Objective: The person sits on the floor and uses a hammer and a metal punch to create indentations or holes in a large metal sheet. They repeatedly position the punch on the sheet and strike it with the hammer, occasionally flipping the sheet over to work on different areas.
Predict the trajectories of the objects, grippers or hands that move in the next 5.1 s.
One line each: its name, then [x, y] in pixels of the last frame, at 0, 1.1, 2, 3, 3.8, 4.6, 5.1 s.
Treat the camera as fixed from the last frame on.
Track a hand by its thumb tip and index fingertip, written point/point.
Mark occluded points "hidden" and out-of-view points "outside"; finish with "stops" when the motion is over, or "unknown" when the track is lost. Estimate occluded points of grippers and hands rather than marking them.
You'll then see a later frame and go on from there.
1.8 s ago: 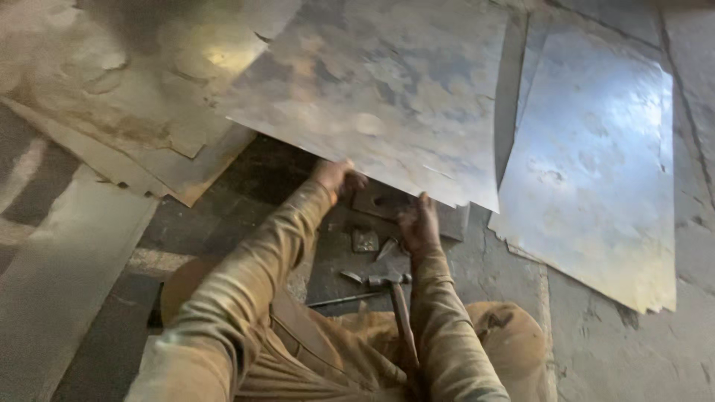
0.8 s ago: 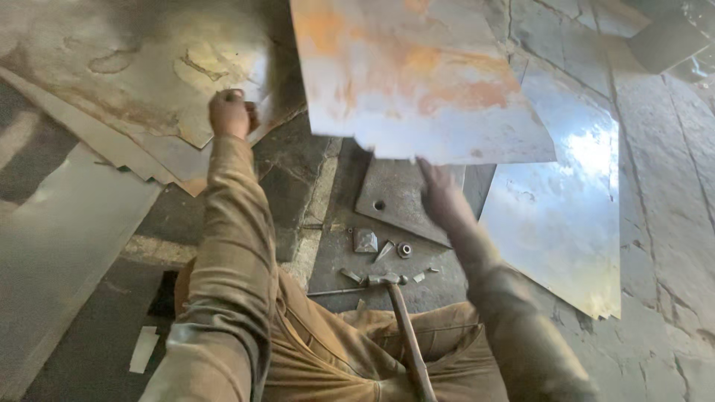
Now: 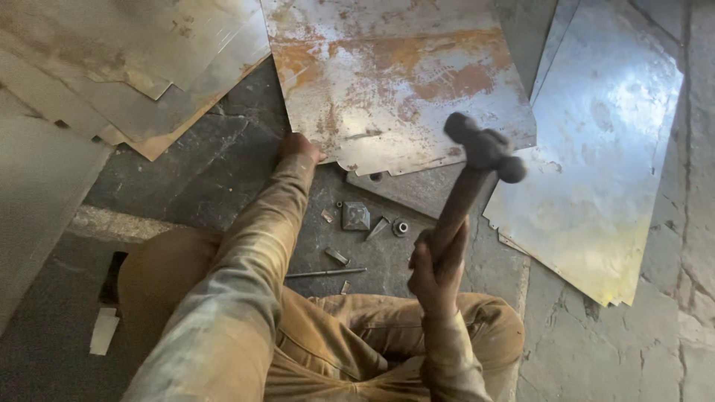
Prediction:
large rusty metal sheet with notched corner: [397, 78] [409, 97] [418, 104] [419, 102] [424, 98] [425, 103] [377, 50]
ball-peen hammer with wooden handle: [464, 195] [398, 158] [400, 156] [414, 151] [399, 155] [416, 183] [429, 275]
left hand: [328, 155]/[305, 144] [335, 157]/[315, 152] [347, 158]/[320, 149] [356, 160]/[329, 151] [364, 160]/[337, 153] [364, 158]/[344, 149] [282, 117]/[262, 105]
right hand: [419, 246]/[457, 216] [394, 196]/[412, 163] [396, 200]/[414, 166] [408, 197]/[424, 164] [404, 196]/[417, 162] [412, 225]/[430, 199] [466, 208]/[506, 177]

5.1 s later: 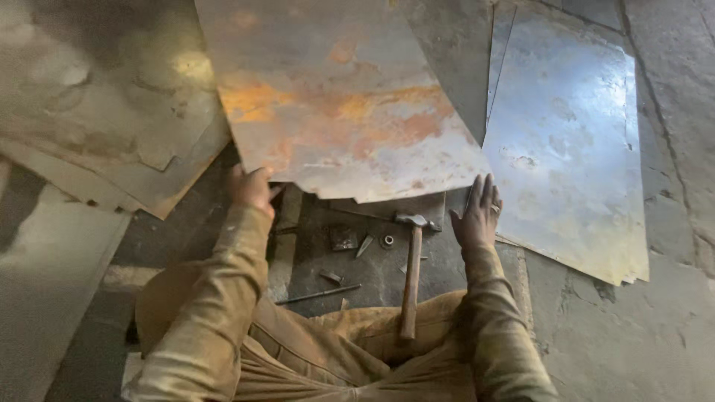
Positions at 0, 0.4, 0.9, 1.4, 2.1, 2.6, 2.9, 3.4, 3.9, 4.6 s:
large rusty metal sheet with notched corner: [335, 95] [357, 64] [324, 80] [314, 119] [328, 141] [313, 143] [309, 139] [338, 152] [311, 155] [312, 157]
ball-peen hammer with wooden handle: [413, 268] [413, 268] [413, 268] [409, 253] [379, 206] [374, 332] stops
small round steel nut die: [388, 240] [388, 240] [388, 240] [388, 240] [388, 240] [388, 240] [387, 241] [359, 198] hidden hidden
right hand: [450, 213]/[477, 177] [410, 184]/[405, 149] [291, 260]/[286, 253] [405, 266]/[408, 263] [385, 234]/[395, 209] [401, 269]/[402, 257] [385, 241]/[391, 237] [357, 201]/[359, 191] [393, 202]/[392, 202] [387, 203]/[396, 202]

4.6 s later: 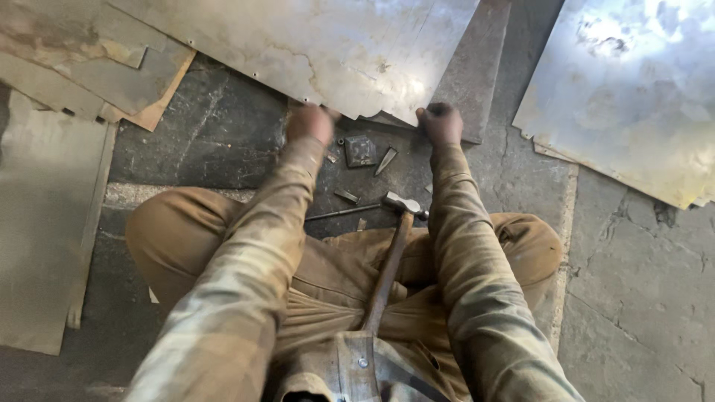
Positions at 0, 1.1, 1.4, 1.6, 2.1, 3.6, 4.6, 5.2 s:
large rusty metal sheet with notched corner: [324, 45] [317, 32] [317, 32] [317, 32] [317, 32] [316, 17] [313, 41] [313, 41]
ball-peen hammer with wooden handle: [391, 259] [415, 249] [418, 251] [432, 226] [672, 153] [419, 232] [420, 234] [438, 212]
long thin metal punch: [343, 211] [335, 73] [336, 72] [351, 66] [388, 70] [294, 141] [340, 64] [397, 30]
left hand: [333, 114]/[330, 124] [338, 39]/[329, 40] [337, 38]/[330, 38] [365, 32]/[358, 29] [416, 69]/[411, 64] [292, 84]/[285, 91] [341, 45]/[335, 44] [416, 44]/[401, 33]
right hand: [417, 105]/[427, 104] [427, 251]/[414, 247] [421, 251]/[414, 243] [423, 260]/[436, 225] [527, 157]/[637, 72] [421, 232]/[418, 206] [420, 244]/[417, 220] [427, 246]/[449, 205]

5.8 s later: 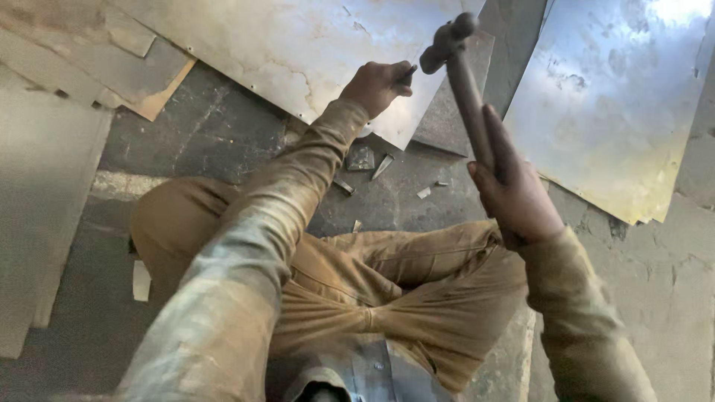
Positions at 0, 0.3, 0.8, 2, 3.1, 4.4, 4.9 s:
large rusty metal sheet with notched corner: [318, 54] [318, 54] [318, 54] [335, 32] [351, 40] [342, 11] [342, 11]
ball-peen hammer with wooden handle: [474, 112] [448, 115] [400, 239] [405, 239] [425, 104] [479, 173] [536, 203]
long thin metal punch: [402, 76] [396, 75] hidden [343, 179] stops
left hand: [413, 92]/[406, 81] [402, 87]/[394, 79] [369, 146]/[358, 143] [321, 100]/[303, 106] [330, 95]/[307, 97] [262, 35]/[243, 14] [154, 253]/[146, 253]
right hand: [467, 163]/[496, 98] [458, 177]/[483, 119] [400, 242]/[392, 228] [394, 243]/[388, 248] [415, 152]/[443, 107] [423, 175]/[426, 173] [496, 191]/[505, 180]

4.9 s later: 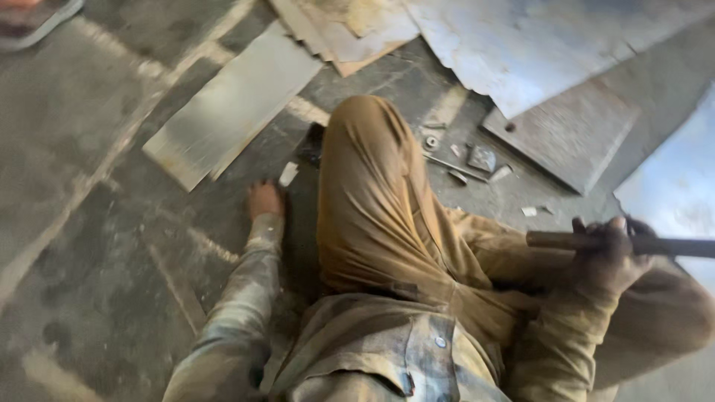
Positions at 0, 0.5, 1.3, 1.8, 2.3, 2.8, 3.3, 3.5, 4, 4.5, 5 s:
large rusty metal sheet with notched corner: [536, 39] [536, 39] [536, 39] [536, 39] [536, 39] [536, 39] [534, 35] [521, 46] [518, 48] [512, 54] [519, 53]
ball-peen hammer with wooden handle: [659, 246] [686, 269] [650, 235] [643, 170] [659, 144] [603, 193] [499, 245] [502, 243] [509, 243] stops
small square steel block: [481, 159] [481, 159] [455, 167] [534, 148] [546, 150] [548, 173] [512, 212] stops
left hand: [279, 186]/[272, 184] [399, 110]/[400, 96] [436, 175]/[444, 150] [515, 164]/[520, 140] [524, 170]/[525, 151] [524, 187]/[528, 172] [489, 133]/[485, 136] [482, 131]/[478, 136] [477, 131]/[473, 135] [475, 144]/[473, 141] [478, 111]/[480, 112]
right hand: [615, 223]/[628, 218] [640, 257]/[664, 270] [589, 249]/[590, 241] [577, 226]/[613, 209] [587, 210]/[645, 193] [558, 235]/[588, 224] [479, 266]/[473, 248] [478, 265]/[470, 247] [478, 261]/[469, 244] stops

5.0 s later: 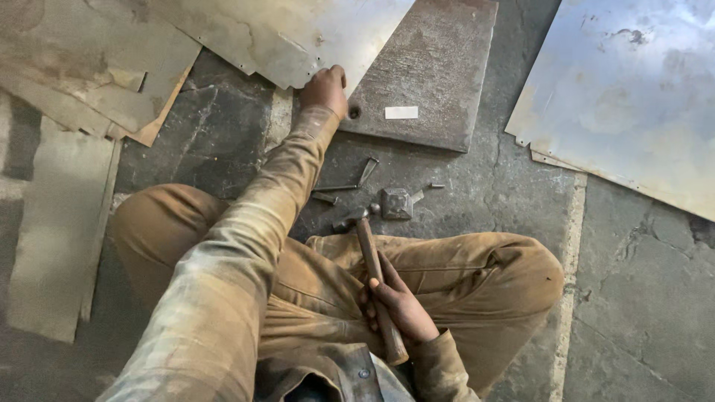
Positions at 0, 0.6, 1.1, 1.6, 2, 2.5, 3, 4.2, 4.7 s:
long thin metal punch: [334, 188] [334, 188] [334, 188] [334, 188] [338, 190] [334, 178] [370, 142] [354, 122] [358, 122]
left hand: [336, 81]/[340, 80] [345, 95]/[339, 83] [346, 113]/[345, 111] [334, 97]/[338, 93] [347, 179]/[348, 174] [416, 215]/[424, 210] [405, 201]/[412, 202] [381, 171]/[384, 173] [343, 126]/[335, 119]
right hand: [372, 280]/[370, 249] [370, 282]/[371, 252] [369, 283]/[370, 251] [371, 285]/[370, 255] [389, 273]/[392, 243] [419, 184]/[404, 183] [416, 168]/[412, 146] [415, 133]/[404, 129] [425, 143]/[407, 133]

